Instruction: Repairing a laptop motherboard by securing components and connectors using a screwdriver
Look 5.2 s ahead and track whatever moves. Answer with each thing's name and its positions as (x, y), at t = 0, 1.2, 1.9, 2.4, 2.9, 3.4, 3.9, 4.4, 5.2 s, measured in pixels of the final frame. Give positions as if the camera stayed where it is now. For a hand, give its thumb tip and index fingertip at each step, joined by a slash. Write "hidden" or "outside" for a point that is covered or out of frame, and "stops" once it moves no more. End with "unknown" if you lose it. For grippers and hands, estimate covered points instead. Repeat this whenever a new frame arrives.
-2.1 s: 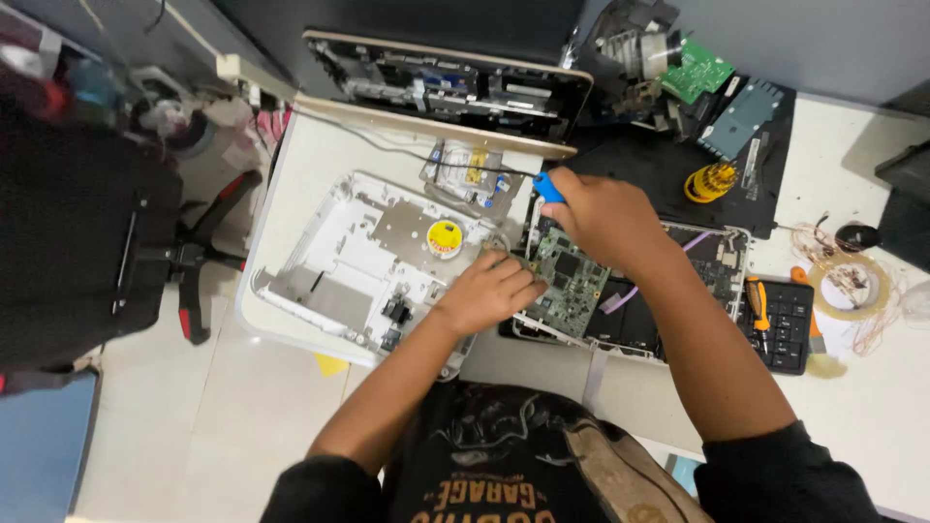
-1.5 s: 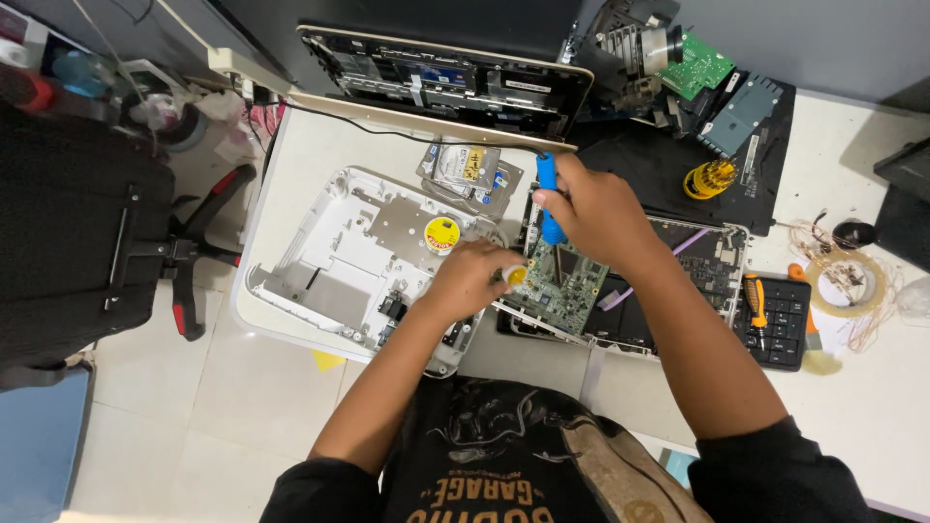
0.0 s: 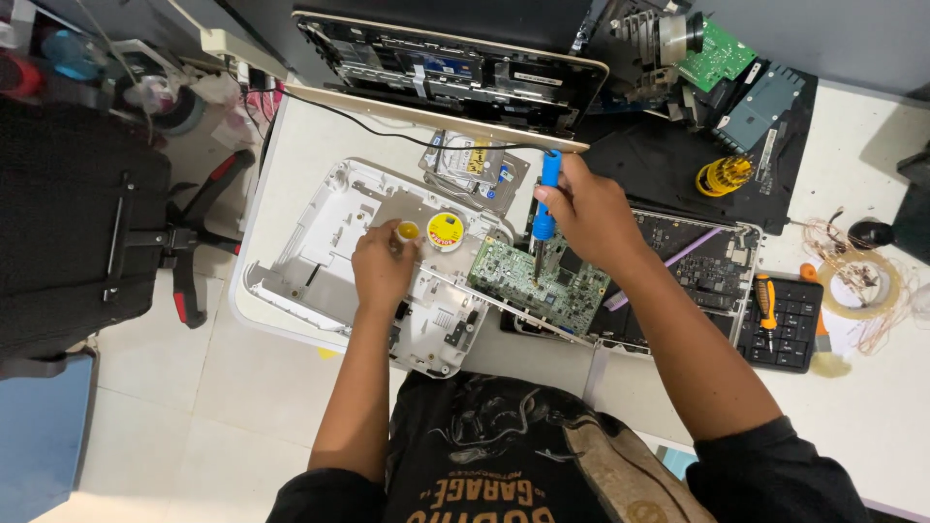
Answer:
left hand: (413, 245)/(399, 226) (439, 240)/(429, 215) (460, 257)/(463, 216) (463, 240)/(466, 223) (458, 224)/(462, 222) (478, 260)/(486, 263) (507, 256)/(502, 266) (511, 249)/(510, 258) (512, 251)/(510, 259)
right hand: (543, 186)/(557, 176) (538, 192)/(552, 188) (540, 202)/(552, 188) (532, 209)/(547, 189) (534, 209)/(546, 189) (546, 179)/(548, 173) (553, 188)/(562, 173) stops

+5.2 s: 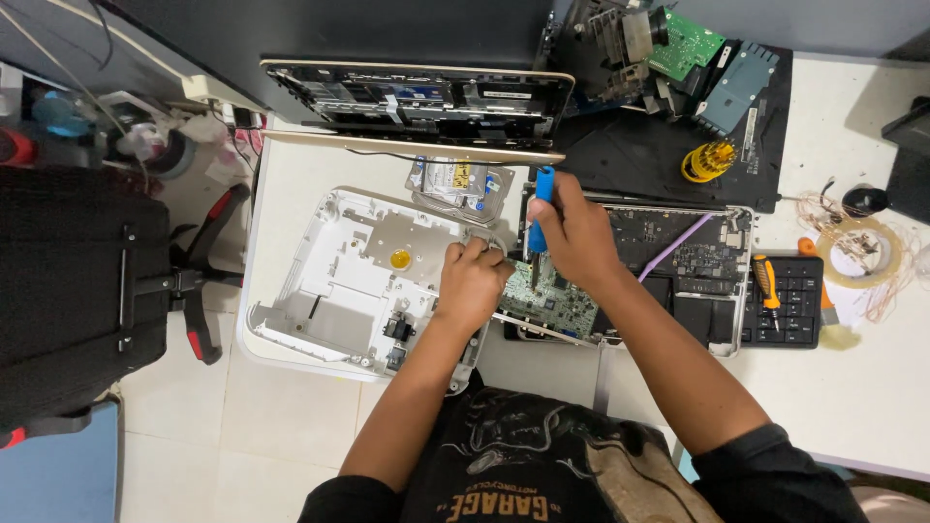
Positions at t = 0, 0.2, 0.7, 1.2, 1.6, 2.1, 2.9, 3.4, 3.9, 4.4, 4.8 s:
right hand: (539, 205)/(539, 195) (538, 207)/(538, 197) (535, 215)/(540, 198) (531, 213)/(539, 195) (534, 213)/(539, 196) (536, 207)/(538, 191) (534, 216)/(541, 195) (533, 218)/(538, 198) (529, 223)/(537, 199) (529, 226)/(538, 203) (533, 216)/(541, 197)

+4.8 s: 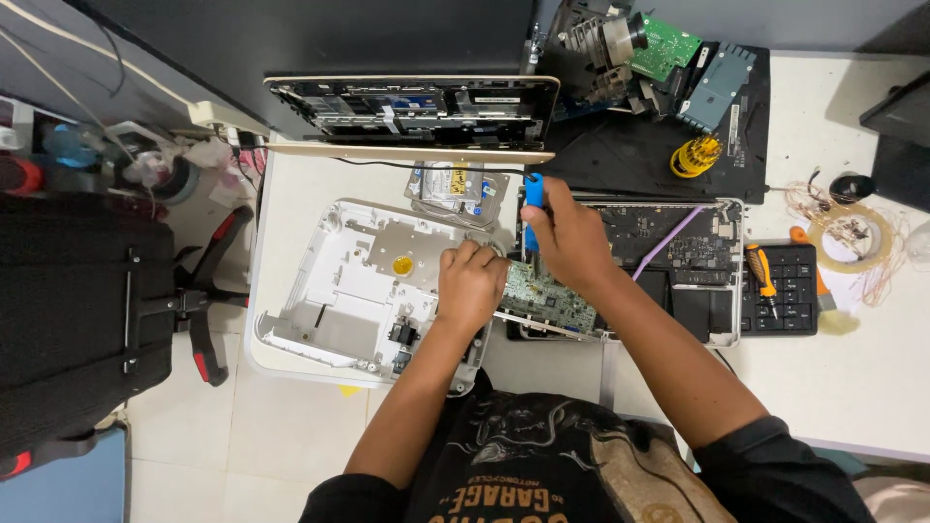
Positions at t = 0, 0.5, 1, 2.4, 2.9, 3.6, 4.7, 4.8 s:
right hand: (528, 210)/(536, 192) (526, 210)/(532, 191) (531, 207)/(534, 189) (525, 228)/(532, 209) (529, 240)/(538, 218) stops

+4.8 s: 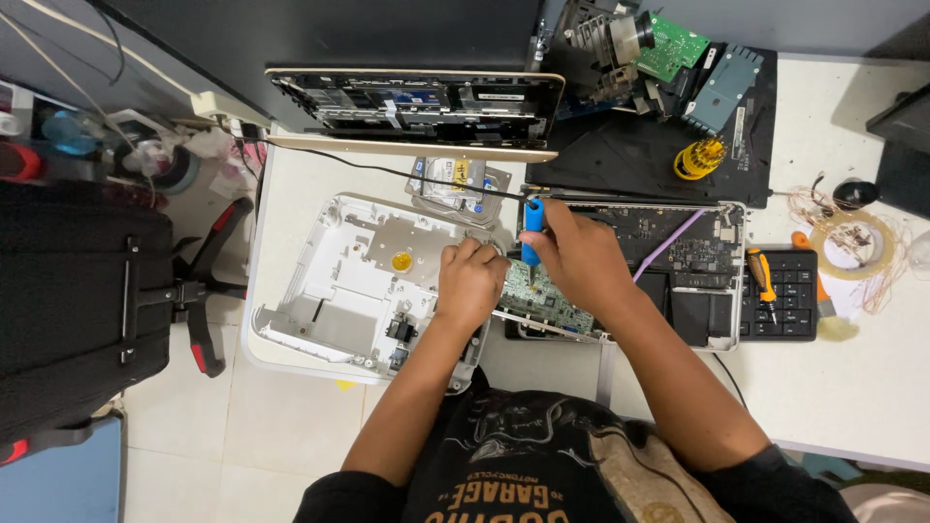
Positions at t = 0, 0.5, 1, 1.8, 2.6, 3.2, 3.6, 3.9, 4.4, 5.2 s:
blue-handled soldering iron: (532, 244) (533, 239) (533, 238) (541, 226) (544, 219) (538, 227) stops
left hand: (505, 259)/(500, 271) (504, 261)/(501, 271) (505, 262)/(502, 270) (504, 265)/(502, 273) (513, 278)/(510, 287) stops
right hand: (527, 236)/(539, 214) (529, 230)/(541, 210) (529, 225)/(541, 206) (536, 209)/(554, 187) (540, 197)/(557, 174) (532, 210)/(553, 187) (532, 213)/(549, 190) (533, 214)/(553, 190) (534, 217)/(552, 192) (537, 210)/(552, 189)

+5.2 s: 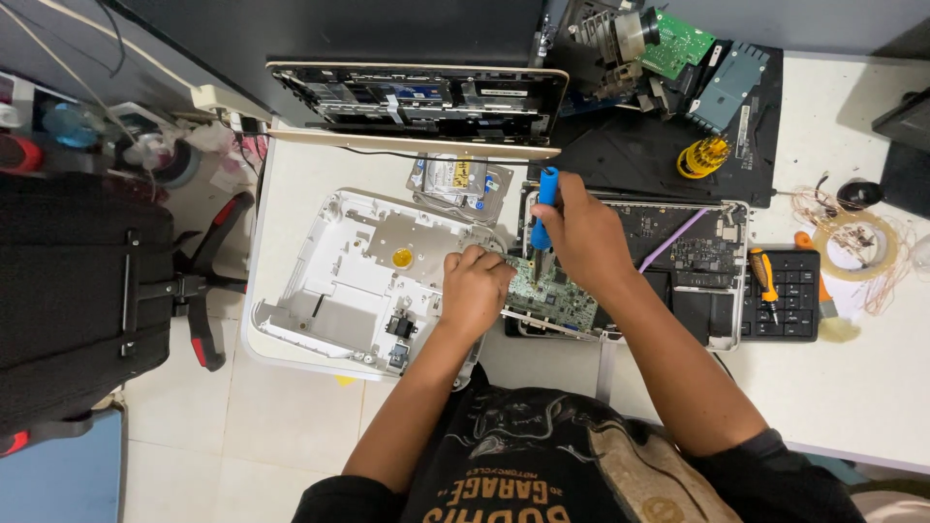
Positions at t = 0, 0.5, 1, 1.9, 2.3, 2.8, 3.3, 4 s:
blue-handled soldering iron: (543, 227) (541, 228) (540, 230) (547, 222) (546, 218) (547, 220) (523, 226) (513, 217)
left hand: (514, 270)/(509, 281) (512, 270)/(506, 280) (512, 270)/(505, 279) (512, 279)/(511, 290) (523, 288)/(515, 304) (524, 285)/(516, 295) (512, 283)/(509, 296) (510, 282)/(504, 290)
right hand: (540, 208)/(555, 187) (539, 210)/(555, 189) (540, 210)/(557, 188) (545, 200)/(563, 179) (545, 195)/(563, 176) (541, 204)/(559, 188) (508, 204)/(525, 183) (496, 200)/(514, 181)

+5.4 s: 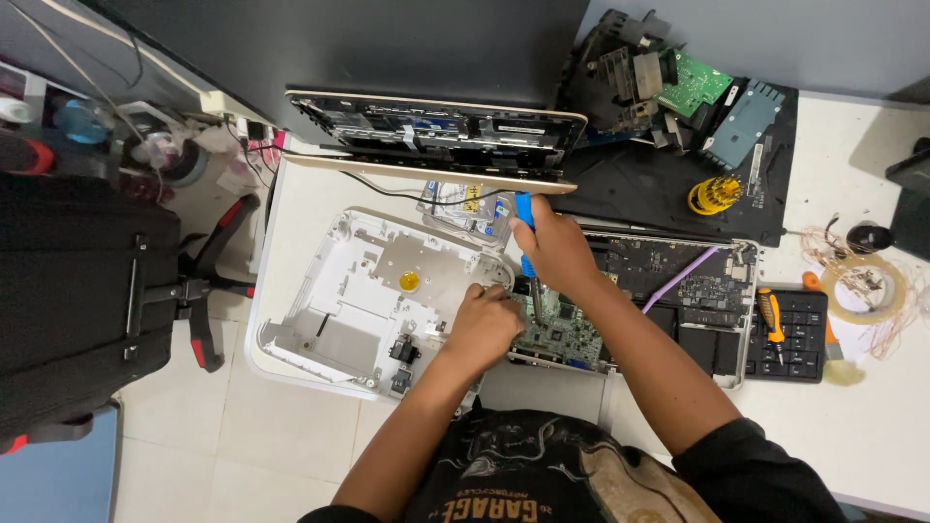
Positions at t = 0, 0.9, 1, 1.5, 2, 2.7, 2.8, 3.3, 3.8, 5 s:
blue-handled soldering iron: (529, 254) (527, 253) (526, 252) (527, 252) (527, 255) (543, 280) (544, 275) (540, 268) (527, 254) (512, 251)
left hand: (528, 327)/(515, 329) (509, 318)/(506, 330) (508, 317)/(505, 328) (507, 319)/(508, 328) (507, 318)/(510, 328) (508, 318)/(511, 326) (506, 319)/(509, 326) (515, 322)/(507, 325) (511, 323)/(507, 329) (507, 318)/(505, 328)
right hand: (513, 223)/(525, 222) (511, 220)/(520, 217) (511, 220)/(519, 218) (510, 221)/(522, 217) (510, 222)/(522, 220) (535, 270)/(544, 255) (537, 261)/(546, 250) (534, 271)/(539, 257) (515, 231)/(513, 226) (494, 217)/(495, 212)

